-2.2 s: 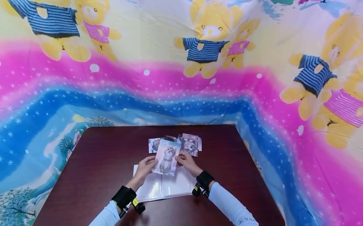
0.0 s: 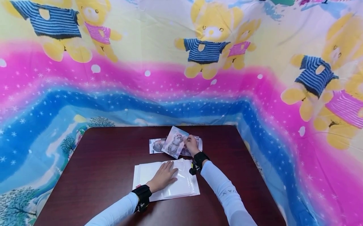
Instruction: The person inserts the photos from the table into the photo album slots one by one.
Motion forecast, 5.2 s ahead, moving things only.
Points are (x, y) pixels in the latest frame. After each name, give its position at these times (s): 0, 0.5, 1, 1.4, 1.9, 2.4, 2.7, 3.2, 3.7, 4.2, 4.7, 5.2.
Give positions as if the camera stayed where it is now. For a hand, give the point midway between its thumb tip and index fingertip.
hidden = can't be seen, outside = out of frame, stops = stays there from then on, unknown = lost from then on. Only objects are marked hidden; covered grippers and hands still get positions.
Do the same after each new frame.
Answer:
pastel kitten photo: (175, 143) (176, 146) (176, 147) (175, 150) (175, 152) (174, 156) (175, 159) (174, 166) (174, 170) (175, 173) stops
left hand: (177, 174) (177, 174) (177, 174) (177, 174) (177, 176) (176, 190) (175, 190) (174, 190) (174, 189) (174, 189) (174, 189) (172, 186)
right hand: (186, 141) (186, 143) (185, 142) (186, 146) (179, 140) (177, 144) (178, 147) (176, 153) (176, 158) (176, 161) (176, 163) (178, 155)

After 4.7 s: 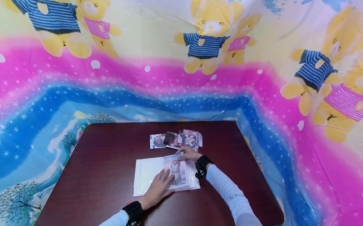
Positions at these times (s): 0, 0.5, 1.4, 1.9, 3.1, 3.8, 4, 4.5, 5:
left hand: (174, 184) (173, 180) (143, 167) (141, 172) (156, 151) (163, 141) (164, 142) (165, 138) (157, 138)
right hand: (177, 158) (178, 150) (161, 167) (163, 169) (184, 163) stops

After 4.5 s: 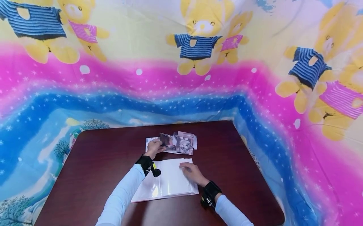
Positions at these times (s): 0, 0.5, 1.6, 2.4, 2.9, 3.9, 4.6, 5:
dark portrait photo: (168, 141) (163, 141) (159, 158) (167, 165) (169, 162) (172, 144) (172, 142) (173, 145)
left hand: (161, 142) (152, 143) (151, 171) (158, 170) (160, 171) (171, 171) stops
right hand: (181, 168) (180, 167) (171, 152) (174, 153) (175, 156) (180, 140) (180, 138) (181, 142)

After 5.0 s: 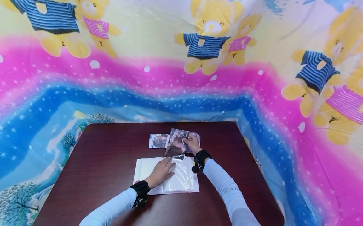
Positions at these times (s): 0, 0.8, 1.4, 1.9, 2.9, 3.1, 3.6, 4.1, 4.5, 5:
dark portrait photo: (177, 143) (176, 148) (175, 155) (175, 161) (176, 172) (175, 172) (166, 168) hidden hidden hidden
left hand: (174, 169) (176, 171) (179, 187) (178, 187) (178, 186) (179, 186) (166, 160) (143, 162) (145, 169) (155, 158)
right hand: (185, 140) (181, 138) (178, 144) (176, 149) (177, 159) (177, 157) (168, 155) (162, 165) (178, 164) (184, 166)

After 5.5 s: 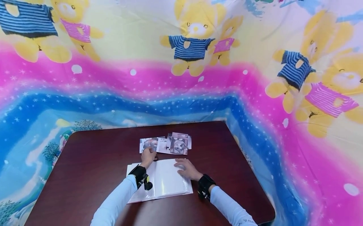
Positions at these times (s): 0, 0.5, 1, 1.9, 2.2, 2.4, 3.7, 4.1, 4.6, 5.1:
white fluffy dog photo: (164, 146) (164, 146) (167, 142) (152, 145) (155, 151) (156, 154) (166, 154) (167, 146) (167, 141) (167, 147)
left hand: (154, 150) (157, 147) (160, 142) (141, 150) (145, 160) (148, 165) (155, 174) (168, 172) stops
right hand: (176, 169) (176, 169) (176, 169) (167, 159) (170, 154) (170, 154) (174, 147) (175, 139) (176, 135) (174, 140)

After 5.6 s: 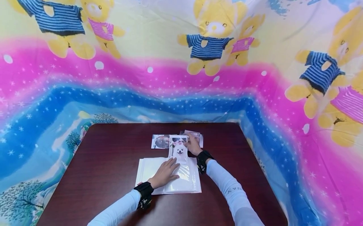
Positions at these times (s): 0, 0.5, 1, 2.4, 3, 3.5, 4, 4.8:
white fluffy dog photo: (179, 149) (178, 156) (178, 160) (168, 167) hidden hidden hidden hidden
left hand: (179, 171) (179, 171) (179, 170) (169, 155) (146, 160) (145, 163) (170, 174) (170, 177)
right hand: (184, 138) (181, 145) (183, 151) (173, 155) (179, 166) (184, 168) (181, 152) (174, 148)

